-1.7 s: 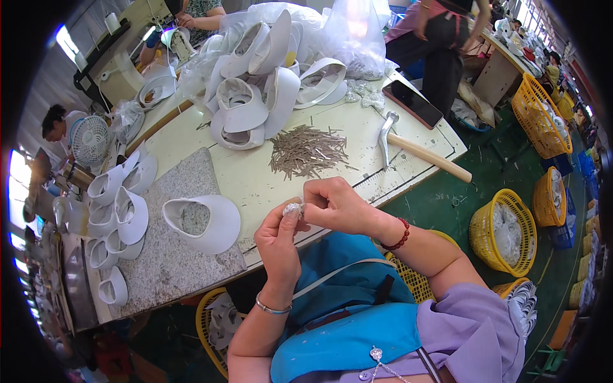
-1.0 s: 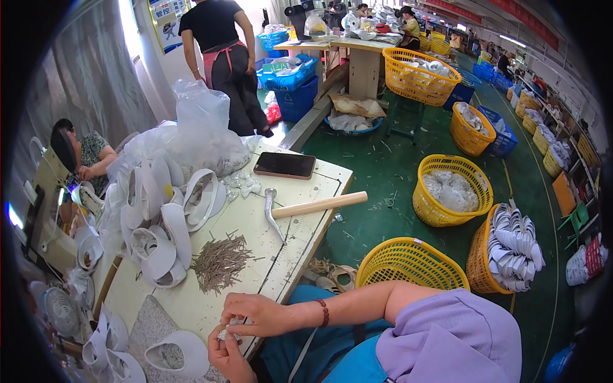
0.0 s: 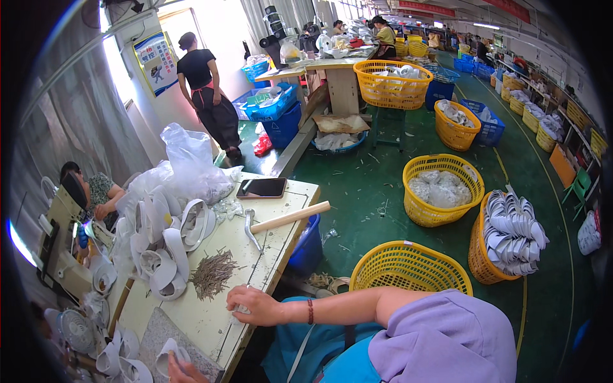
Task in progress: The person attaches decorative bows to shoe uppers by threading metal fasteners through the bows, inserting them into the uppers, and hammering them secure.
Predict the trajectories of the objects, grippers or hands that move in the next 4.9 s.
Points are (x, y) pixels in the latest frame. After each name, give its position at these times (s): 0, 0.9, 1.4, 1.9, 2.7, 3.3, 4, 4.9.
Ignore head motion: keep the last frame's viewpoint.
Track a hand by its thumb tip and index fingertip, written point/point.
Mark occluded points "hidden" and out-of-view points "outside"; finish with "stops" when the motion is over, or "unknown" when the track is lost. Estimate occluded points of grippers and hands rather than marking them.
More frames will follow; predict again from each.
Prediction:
white shoe upper: (172, 358) (190, 345) (230, 336) (246, 336) (247, 338) (232, 329) (231, 330) (232, 345)
white sparkly bow: (239, 311) (226, 336) hidden hidden (248, 334) (242, 328) (235, 331) (244, 330)
left hand: (181, 361)/(169, 355) (179, 351)/(174, 341) (217, 335)/(210, 321) (230, 347)/(204, 329) (244, 343)/(234, 336) (233, 335)/(231, 330) (230, 337)/(226, 329) (227, 347)/(209, 338)
right hand: (235, 316)/(232, 310) (225, 345)/(217, 338) (247, 350)/(240, 344) (255, 334)/(246, 323) (251, 347)/(250, 329) (243, 337)/(237, 323) (240, 338)/(231, 326) (240, 338)/(244, 330)

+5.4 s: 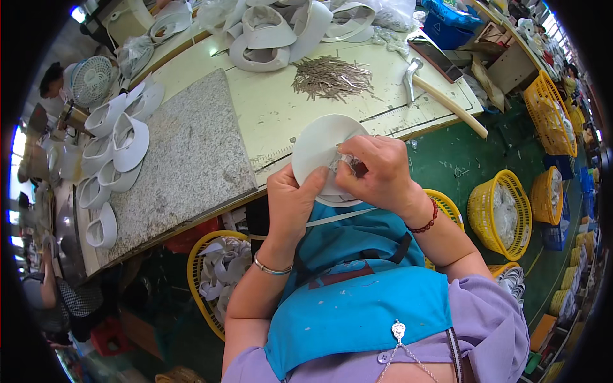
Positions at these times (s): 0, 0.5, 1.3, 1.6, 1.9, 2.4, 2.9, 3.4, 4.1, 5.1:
white shoe upper: (329, 158) (335, 152) (356, 142) (361, 146) (321, 157) (331, 165) (334, 168) (338, 168) (334, 166) (337, 173)
white sparkly bow: (345, 163) (343, 163) (333, 165) (329, 166) (325, 166) (335, 175) (338, 177) (343, 175) (344, 174) (350, 180)
left hand: (321, 166)/(324, 157) (329, 173)/(330, 160) (354, 186)/(339, 140) (342, 170)/(339, 140) (313, 175)/(311, 153) (324, 178)/(322, 160) (326, 183)/(327, 161) (333, 182)/(334, 160) (331, 177)/(332, 166) (335, 185)/(334, 162)
right hand: (344, 162)/(351, 157) (343, 160)/(353, 156) (360, 152)/(358, 131) (371, 160)/(362, 136) (339, 165)/(337, 149) (348, 175)/(342, 164) (348, 173)/(346, 165) (355, 172)/(351, 166) (357, 173)/(357, 169) (361, 168)/(365, 163)

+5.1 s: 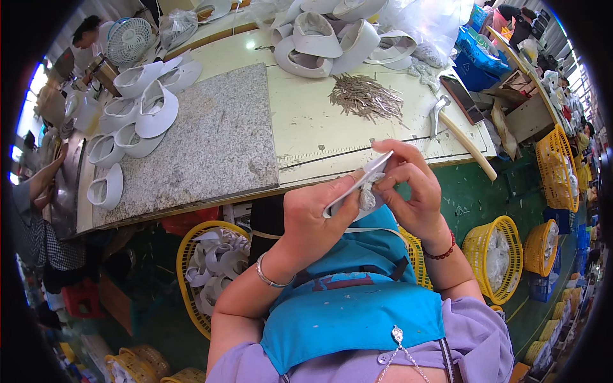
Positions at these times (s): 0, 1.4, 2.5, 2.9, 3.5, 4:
white shoe upper: (358, 186) (285, 142) (242, 152) stops
wooden-handled hammer: (456, 131) (462, 138) (286, 156) (268, 150) stops
left hand: (354, 196)/(357, 176) (283, 170)/(290, 143) (251, 190)/(246, 171) (254, 188)/(250, 172) (254, 187)/(250, 168) (253, 189)/(252, 164)
right hand: (380, 186)/(386, 181) (446, 121)/(450, 103) (283, 137)/(284, 155) (276, 155)/(286, 150) (277, 156)/(278, 146) (278, 156)/(280, 150)

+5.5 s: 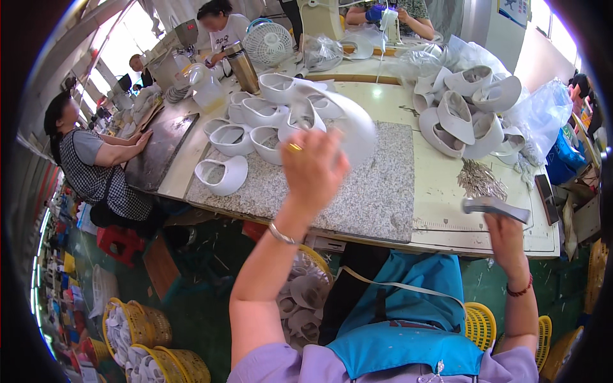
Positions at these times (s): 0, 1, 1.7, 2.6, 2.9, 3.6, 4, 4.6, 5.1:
white shoe upper: (332, 120) (231, 109) stops
wooden-handled hammer: (498, 216) (535, 231) (537, 234) (536, 229) stops
white shoe upper: (456, 117) (456, 117) (421, 133) (384, 189) stops
white sparkly bow: hidden hidden hidden (506, 180) (470, 204) (462, 208) (460, 206) (461, 209) (462, 214)
thin metal fastener: hidden hidden hidden hidden hidden (486, 187) (477, 201) (468, 212) hidden
left hand: (336, 155)/(332, 133) (385, 118)/(389, 99) (422, 139)/(420, 125) (488, 214)/(486, 206) (469, 195)/(472, 192) (460, 203)/(462, 196) (458, 202)/(459, 196) (458, 205)/(460, 203) (461, 211)/(462, 205)
right hand: (487, 216)/(482, 207) (525, 221)/(528, 211) (523, 223)/(527, 214) (508, 188)/(510, 179) (486, 206)/(488, 198) (490, 193)/(488, 189) (484, 206)/(481, 200) (472, 216)/(468, 219) (472, 217)/(469, 222)

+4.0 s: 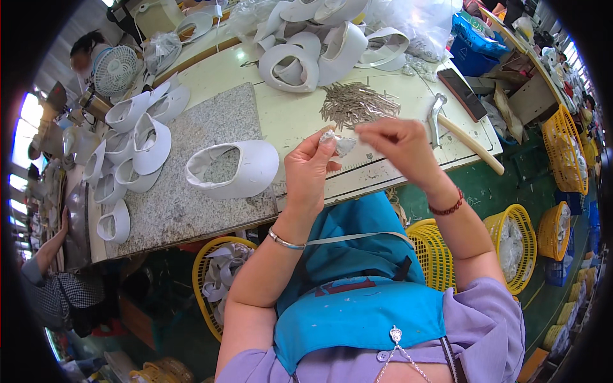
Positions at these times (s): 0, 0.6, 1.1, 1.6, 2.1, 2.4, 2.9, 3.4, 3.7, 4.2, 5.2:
white sparkly bow: (337, 143) (334, 148) (338, 153) (337, 158) (339, 168) (341, 166) (337, 165) (339, 163) (332, 162) (345, 167) (336, 179)
thin metal fastener: (354, 130) (345, 148) hidden hidden hidden hidden hidden hidden hidden hidden hidden
left hand: (330, 140)/(333, 132) (326, 146)/(330, 141) (333, 151)/(335, 142) (330, 158)/(343, 155) (332, 168)/(347, 164) (332, 167)/(343, 160) (339, 169)/(339, 155) (340, 166)/(342, 157) (334, 165)/(337, 157) (273, 180)/(256, 154) (269, 185)/(251, 163)
right hand: (366, 133)/(360, 126) (351, 151)/(351, 155) (351, 153)/(352, 158) (349, 157)/(355, 165) (347, 166)/(358, 176) (352, 163)/(354, 170) (349, 165)/(354, 167) (345, 170)/(354, 172) (345, 167)/(352, 168) (349, 167)/(349, 166) (342, 179)/(344, 177)

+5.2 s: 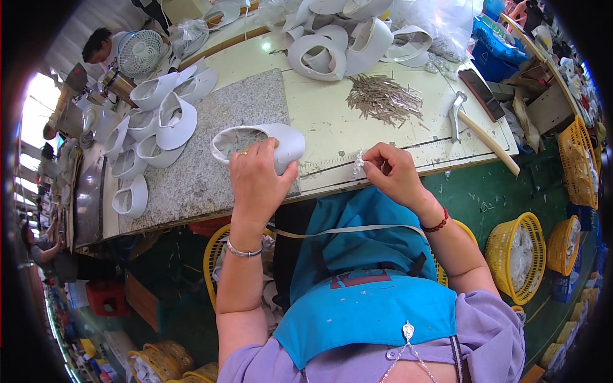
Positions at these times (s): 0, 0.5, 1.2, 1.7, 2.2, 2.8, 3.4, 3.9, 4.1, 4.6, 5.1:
white shoe upper: (259, 146) (287, 154) (299, 161) (306, 162) (310, 155) (315, 164) (336, 157) (356, 164) (354, 161) (355, 167) (362, 174)
white sparkly bow: (358, 166) (339, 161) (362, 144) (362, 142) (364, 145) (366, 141) (397, 189) (362, 180) (368, 176) (353, 176) (366, 171)
left hand: (293, 166)/(276, 144) (316, 172)/(305, 159) (320, 171)/(316, 165) (316, 170)/(312, 160) (323, 166)/(318, 161) (334, 213)/(327, 174) (311, 148)/(334, 143) (354, 169)/(354, 148) (348, 165)/(347, 144) (342, 162)/(346, 147) (362, 174)/(358, 158)
right hand: (364, 165)/(366, 164) (347, 154)/(334, 153) (375, 140)/(356, 142) (375, 137)/(351, 136) (380, 141)/(359, 141) (380, 137)/(360, 136) (404, 178)/(400, 170) (365, 173)/(371, 166) (363, 180)/(365, 164) (367, 178)/(365, 166) (382, 179)/(374, 164)

